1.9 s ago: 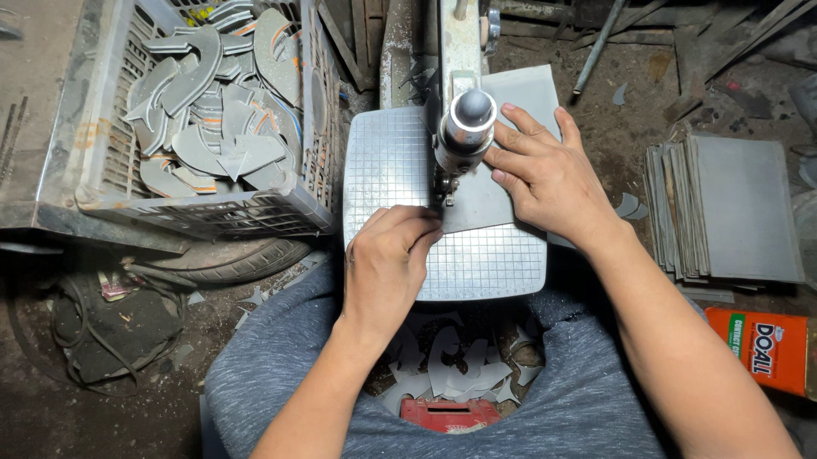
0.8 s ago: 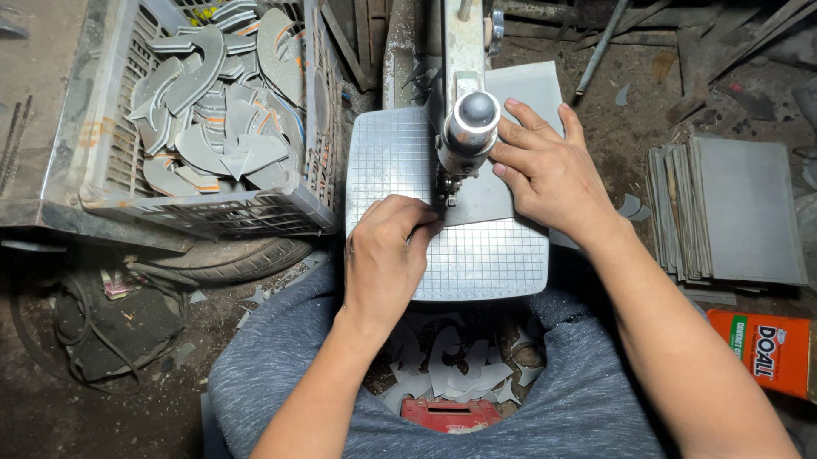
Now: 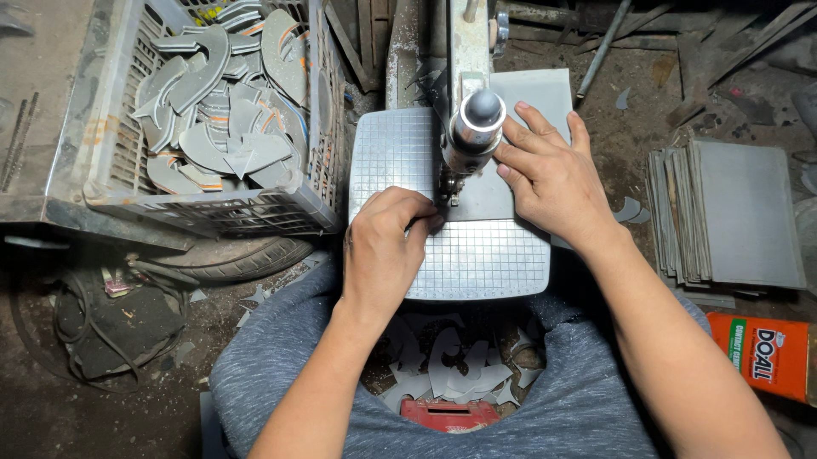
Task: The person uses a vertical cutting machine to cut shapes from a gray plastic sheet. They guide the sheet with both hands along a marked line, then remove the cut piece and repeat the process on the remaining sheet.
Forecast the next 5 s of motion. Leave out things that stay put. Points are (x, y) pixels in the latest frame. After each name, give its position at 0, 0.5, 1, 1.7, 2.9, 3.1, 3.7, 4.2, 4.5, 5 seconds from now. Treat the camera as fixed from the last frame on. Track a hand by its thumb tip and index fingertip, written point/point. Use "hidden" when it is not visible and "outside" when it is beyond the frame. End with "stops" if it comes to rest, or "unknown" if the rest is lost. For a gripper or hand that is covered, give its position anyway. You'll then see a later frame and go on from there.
gray plastic sheet: (508, 149) (512, 152) (522, 160) (536, 182) (532, 200) stops
left hand: (426, 217)/(429, 211) (426, 214)/(428, 207) (426, 209)/(426, 203) (428, 204)/(423, 197) (428, 227)/(422, 193) (426, 228)/(424, 193) (418, 225)/(423, 188) stops
right hand: (501, 168)/(491, 153) (507, 173)/(494, 152) (510, 181)/(495, 144) (511, 216)/(509, 173) (507, 223)/(515, 181) stops

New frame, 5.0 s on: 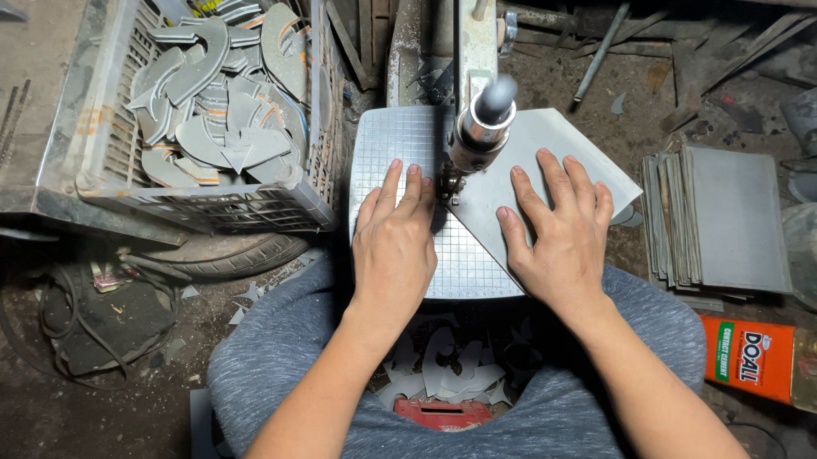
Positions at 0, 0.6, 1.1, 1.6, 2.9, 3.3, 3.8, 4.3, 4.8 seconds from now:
gray plastic sheet: (531, 196) (532, 196) (530, 195) (530, 195) (531, 193) (531, 193) (527, 199) (520, 188) (530, 215)
left hand: (415, 220)/(424, 179) (416, 214)/(424, 175) (414, 214)/(422, 173) (414, 211)/(423, 172) (413, 211)/(423, 167) (413, 208)/(424, 169) (415, 207)/(422, 171) (413, 190)/(420, 160) (389, 203)/(389, 191)

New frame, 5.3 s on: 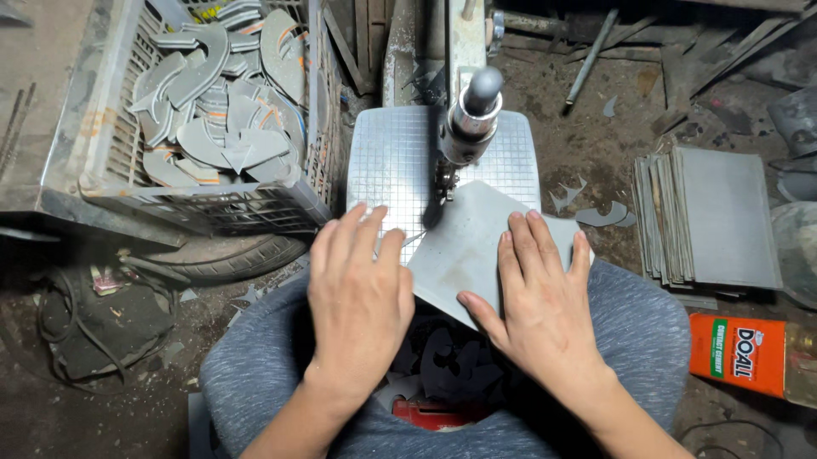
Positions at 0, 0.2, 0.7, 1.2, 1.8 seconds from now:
gray plastic sheet: (485, 261) (478, 275) (458, 289) (450, 289) (447, 286)
left hand: (404, 268)/(398, 232) (444, 283)/(437, 228) (394, 272)/(409, 222) (413, 271)/(410, 219) (408, 265)/(411, 213)
right hand: (466, 295)/(509, 236) (461, 319)/(504, 254) (475, 305)/(478, 258) (468, 308)/(470, 262) (468, 301)/(467, 258)

